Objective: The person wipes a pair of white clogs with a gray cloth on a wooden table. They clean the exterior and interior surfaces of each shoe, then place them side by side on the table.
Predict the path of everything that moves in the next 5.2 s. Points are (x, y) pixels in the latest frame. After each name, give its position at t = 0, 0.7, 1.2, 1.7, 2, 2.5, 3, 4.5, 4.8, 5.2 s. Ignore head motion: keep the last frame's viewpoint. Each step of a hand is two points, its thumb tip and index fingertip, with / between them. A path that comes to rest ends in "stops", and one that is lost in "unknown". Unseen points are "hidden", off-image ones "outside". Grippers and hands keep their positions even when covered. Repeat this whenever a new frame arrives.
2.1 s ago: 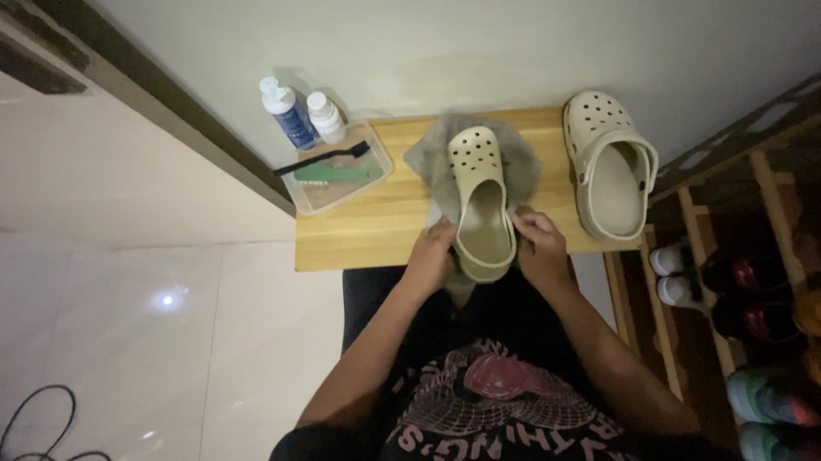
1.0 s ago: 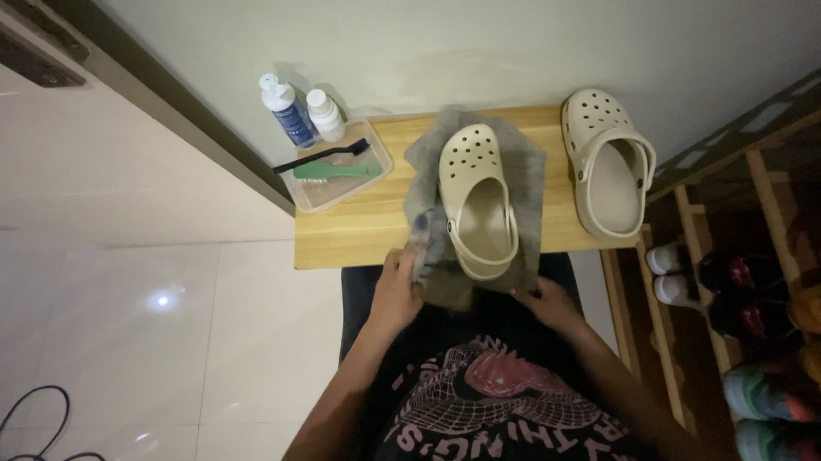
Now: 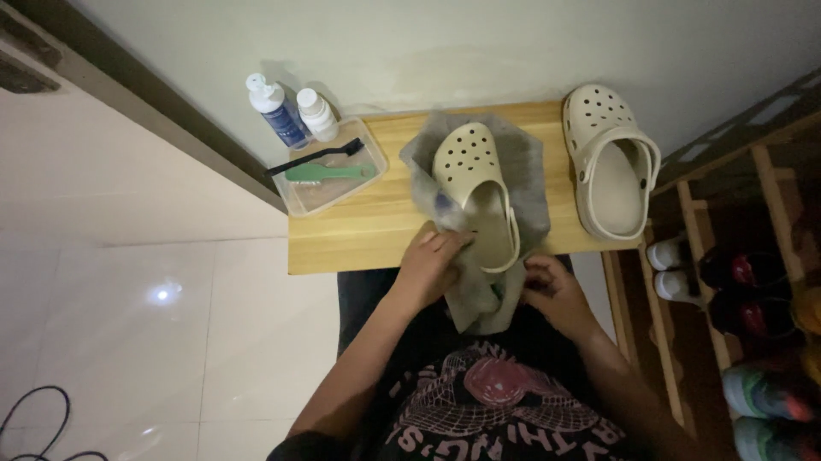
cream clog: (476, 196) (476, 196) (473, 194) (473, 190) (474, 191) (474, 204) (474, 204) (470, 162) stops
gray cloth: (507, 262) (466, 266) (473, 257) (477, 256) (476, 266) (449, 248) (432, 245) (498, 235) (499, 234) (492, 234)
left hand: (452, 265)/(471, 235) (439, 249)/(420, 230) (458, 262)/(459, 222) (448, 229)/(443, 221) (428, 223)/(418, 215) (432, 229)/(433, 213) (403, 249)/(441, 253) (485, 187)/(480, 176) (481, 190)/(474, 175) (476, 218)/(464, 210)
right hand: (522, 292)/(528, 263) (503, 264)/(508, 246) (508, 266)/(503, 235) (525, 276)/(529, 264) (544, 284)/(537, 271) (481, 322)/(476, 304) (467, 299)/(482, 310) (551, 212)/(552, 202) (521, 191)/(521, 188) (510, 196)/(512, 200)

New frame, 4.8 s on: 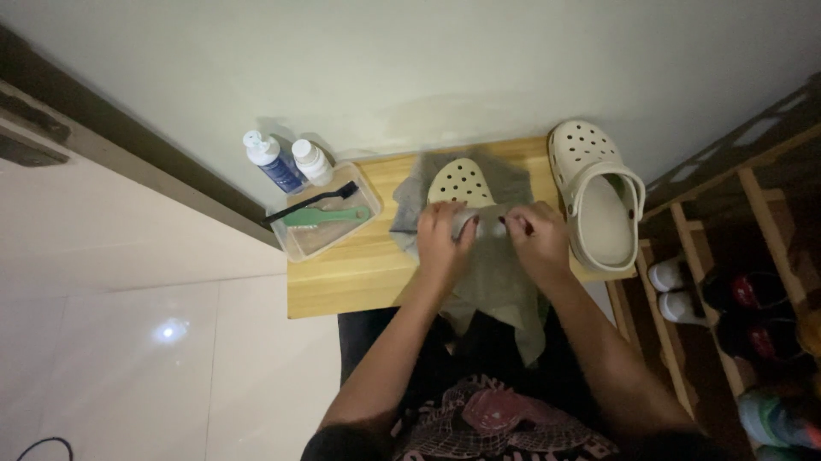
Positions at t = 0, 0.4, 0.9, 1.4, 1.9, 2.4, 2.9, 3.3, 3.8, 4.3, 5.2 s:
cream clog: (462, 190) (460, 194) (464, 197) (462, 194) (467, 212) (476, 228) (462, 189) (463, 186) (458, 190) (475, 197) (480, 202)
gray cloth: (491, 260) (486, 259) (484, 264) (480, 262) (457, 268) (440, 270) (493, 259) (489, 254) (480, 257) (474, 262) (479, 267)
left hand: (471, 219)/(464, 204) (469, 245)/(457, 237) (459, 248)/(451, 234) (452, 253)/(450, 232) (445, 267)/(450, 233) (425, 299)/(429, 290) (475, 218)/(461, 206) (469, 218)/(459, 203) (469, 227)/(460, 195) (465, 229)/(459, 185) (469, 236)/(466, 185)
right hand: (510, 217)/(510, 214) (500, 222)/(503, 226) (508, 231)/(504, 231) (510, 245)/(513, 252) (465, 317)/(473, 318) (484, 336)/(488, 339) (537, 251)/(532, 263) (518, 236)/(528, 228) (497, 226)/(498, 212) (494, 242)/(501, 229) (507, 247)/(519, 226)

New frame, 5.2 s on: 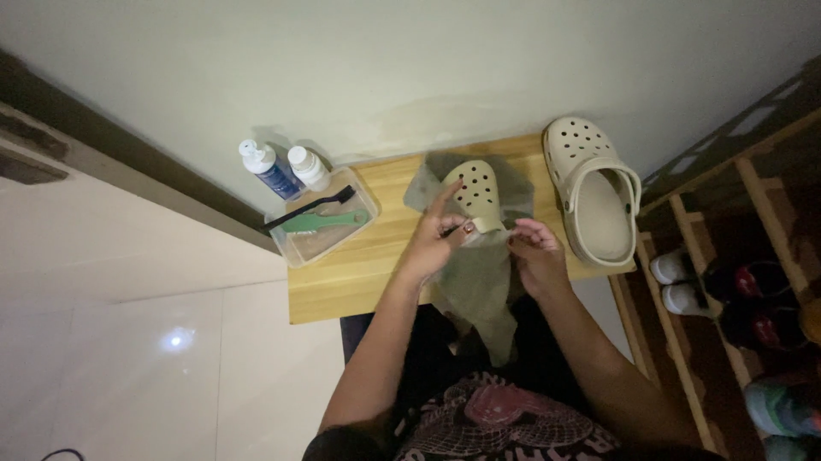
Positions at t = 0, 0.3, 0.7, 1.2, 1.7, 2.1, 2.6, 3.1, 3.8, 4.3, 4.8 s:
cream clog: (477, 199) (478, 198) (477, 197) (476, 199) (476, 195) (473, 188) (477, 194) (476, 199) (480, 217) (480, 227) (477, 229)
gray cloth: (478, 264) (481, 263) (481, 262) (478, 269) (480, 262) (486, 262) (487, 270) (486, 275) (464, 266) (448, 269) (441, 271)
left hand: (466, 233)/(462, 182) (467, 232)/(467, 187) (477, 230)/(477, 187) (470, 239)/(469, 232) (449, 219)/(451, 216) (485, 232)/(474, 204) (486, 236)/(493, 204) (486, 244)/(482, 213) (456, 222)/(441, 200) (437, 274)/(431, 256) (416, 283)/(399, 256)
right hand: (507, 243)/(518, 221) (513, 240)/(523, 221) (508, 240)/(515, 215) (514, 244)/(511, 234) (527, 236)/(521, 239) (508, 224)/(509, 207) (507, 234)/(498, 229) (512, 230)/(505, 239) (487, 291)/(484, 268) (491, 305)/(476, 297) (469, 325)/(470, 317)

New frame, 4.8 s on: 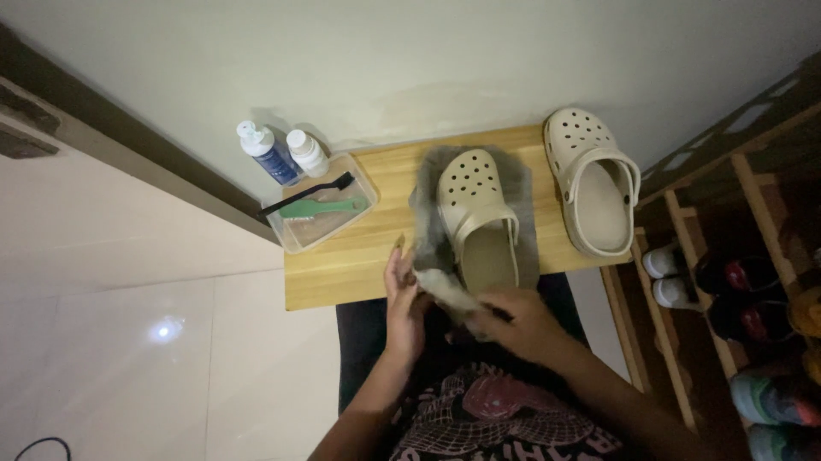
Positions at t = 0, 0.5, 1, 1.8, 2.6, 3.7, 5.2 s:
cream clog: (478, 220) (478, 224) (470, 225) (395, 225) (351, 229) (333, 241) (321, 248)
gray cloth: (441, 262) (413, 233) (414, 229) (492, 250) (496, 200) (471, 207) (440, 239)
left hand: (417, 274)/(398, 247) (464, 266)/(444, 236) (449, 251)/(438, 223) (367, 252)/(363, 232) (328, 260)/(320, 236) (310, 275)/(301, 245) (295, 288)/(295, 267)
right hand: (470, 316)/(471, 309) (448, 336)/(433, 322) (496, 301)/(504, 287) (516, 295)/(517, 291) (447, 235)/(433, 225) (488, 198)/(474, 167) (471, 215)/(481, 209)

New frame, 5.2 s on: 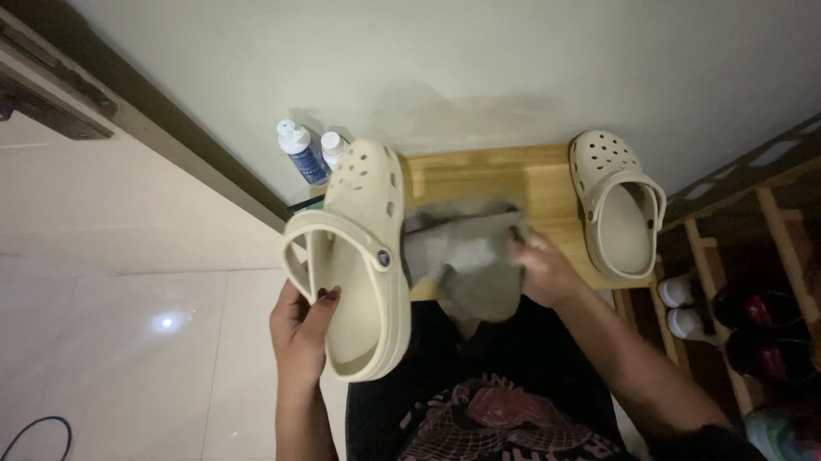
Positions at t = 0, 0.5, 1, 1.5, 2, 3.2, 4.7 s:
cream clog: (357, 259) (359, 260) (463, 221) (460, 225) (466, 226) (468, 231) (451, 249)
gray cloth: (468, 257) (479, 242) (522, 233) (517, 223) (501, 208) (508, 215) (480, 192)
left hand: (329, 296)/(330, 275) (335, 294)/(331, 271) (440, 252)/(429, 216) (450, 262)/(432, 224) (452, 265)/(442, 227) (461, 261)/(447, 264) (431, 276)/(427, 236)
right hand: (503, 236)/(510, 231) (524, 195)/(525, 188) (523, 276)/(551, 248) (519, 243)/(521, 219) (498, 240)/(492, 244) (504, 241)/(507, 219) (443, 218)/(458, 223)

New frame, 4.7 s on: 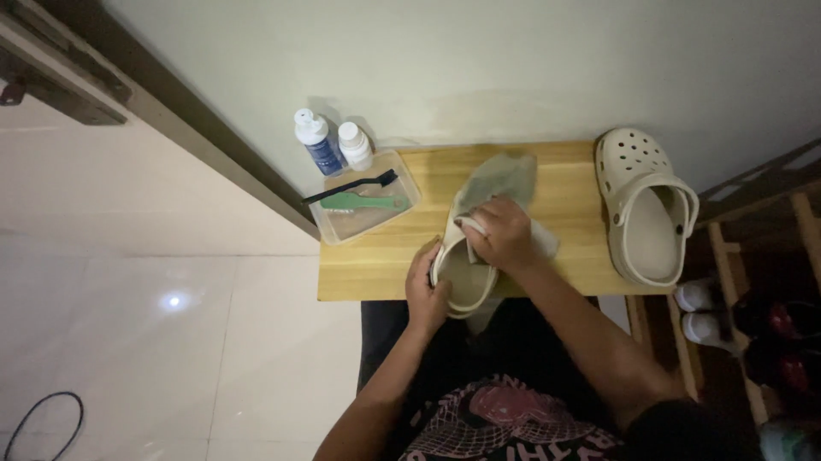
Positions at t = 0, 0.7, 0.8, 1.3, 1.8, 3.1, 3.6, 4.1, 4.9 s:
cream clog: (464, 254) (466, 253) (465, 252) (473, 245) (483, 244) (481, 222) (473, 241) (486, 209) (502, 230)
gray cloth: (498, 196) (498, 194) (501, 195) (521, 191) (563, 199) (599, 202) (545, 186) (580, 191) (555, 203)
left hand: (443, 280)/(440, 239) (440, 284)/(439, 240) (442, 285)/(440, 242) (443, 286)/(442, 238) (442, 289)/(442, 244) (453, 267)/(433, 243) (454, 271)/(437, 249) (473, 270)/(444, 239) (491, 307)/(482, 290)
right hand: (458, 222)/(473, 226) (467, 220)/(471, 220) (476, 210)/(487, 234) (492, 228)/(492, 203) (643, 162)/(638, 159) (652, 166)/(641, 154) (504, 208)/(503, 207) (615, 173)/(625, 159) (539, 227)/(555, 197)

